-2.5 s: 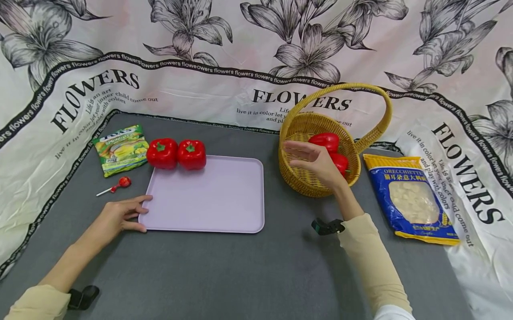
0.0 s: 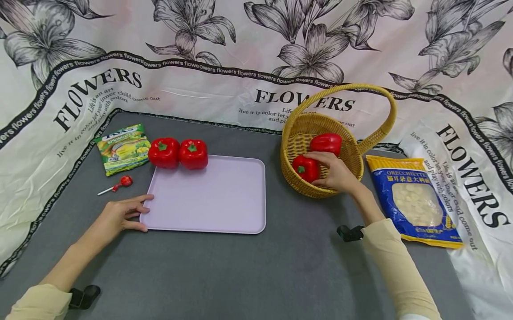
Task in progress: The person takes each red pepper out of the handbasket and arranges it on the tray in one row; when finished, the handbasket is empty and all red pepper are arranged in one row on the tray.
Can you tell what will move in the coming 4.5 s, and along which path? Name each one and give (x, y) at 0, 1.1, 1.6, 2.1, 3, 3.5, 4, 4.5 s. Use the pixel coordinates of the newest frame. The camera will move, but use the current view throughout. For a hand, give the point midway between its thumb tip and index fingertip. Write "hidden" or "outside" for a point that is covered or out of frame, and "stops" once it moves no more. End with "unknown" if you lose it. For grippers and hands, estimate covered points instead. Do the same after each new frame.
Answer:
red bell pepper: (307, 168) (307, 160) (309, 161) (313, 165) (315, 158) (309, 156) (294, 154) (280, 153)
right hand: (311, 171) (312, 157) (316, 157) (320, 160) (320, 153) (314, 150) (300, 148) (286, 146)

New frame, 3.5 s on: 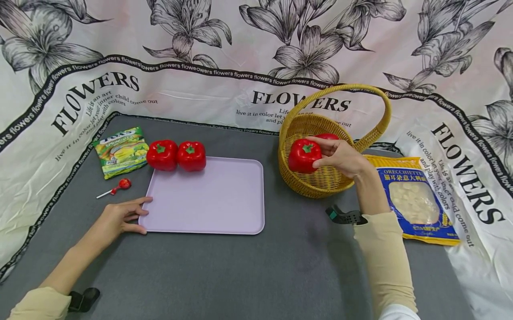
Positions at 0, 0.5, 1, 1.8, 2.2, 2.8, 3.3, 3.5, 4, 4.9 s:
red bell pepper: (305, 156) (290, 153) (276, 153) (252, 154) (241, 154) (230, 157) (224, 158) stops
right hand: (310, 150) (296, 148) (283, 146) (260, 148) (247, 149) (236, 151) (231, 151) stops

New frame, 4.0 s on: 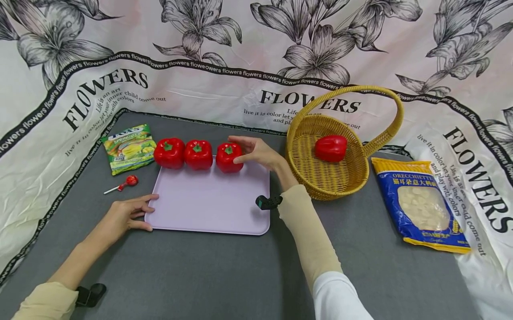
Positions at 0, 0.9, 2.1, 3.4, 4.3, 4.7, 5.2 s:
right hand: (237, 149) (236, 152) (245, 149) (297, 155) (342, 143) (352, 142) (349, 144)

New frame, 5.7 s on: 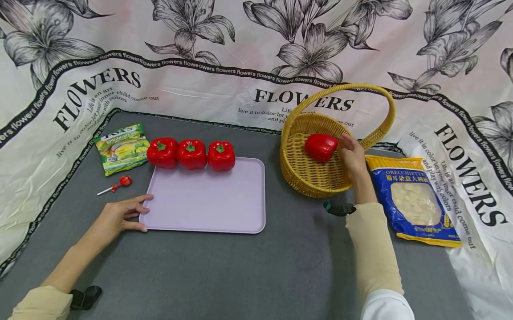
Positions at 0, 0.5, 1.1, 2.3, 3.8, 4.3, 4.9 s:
red bell pepper: (321, 148) (310, 152) (306, 147) (303, 143) (299, 145) (300, 146) (305, 149)
right hand: (345, 142) (331, 151) (317, 151) (310, 147) (303, 141) (304, 141) (310, 144)

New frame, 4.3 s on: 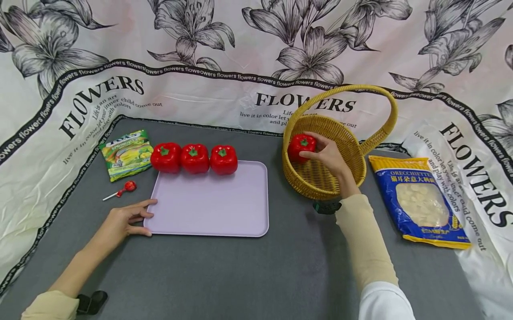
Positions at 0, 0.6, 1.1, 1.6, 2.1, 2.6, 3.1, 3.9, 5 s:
red bell pepper: (302, 148) (307, 151) (310, 153) (311, 152) (307, 151) (294, 151) (276, 153) (261, 157) (254, 161)
right hand: (305, 143) (312, 146) (314, 147) (315, 147) (311, 145) (297, 146) (279, 149) (264, 152) (258, 157)

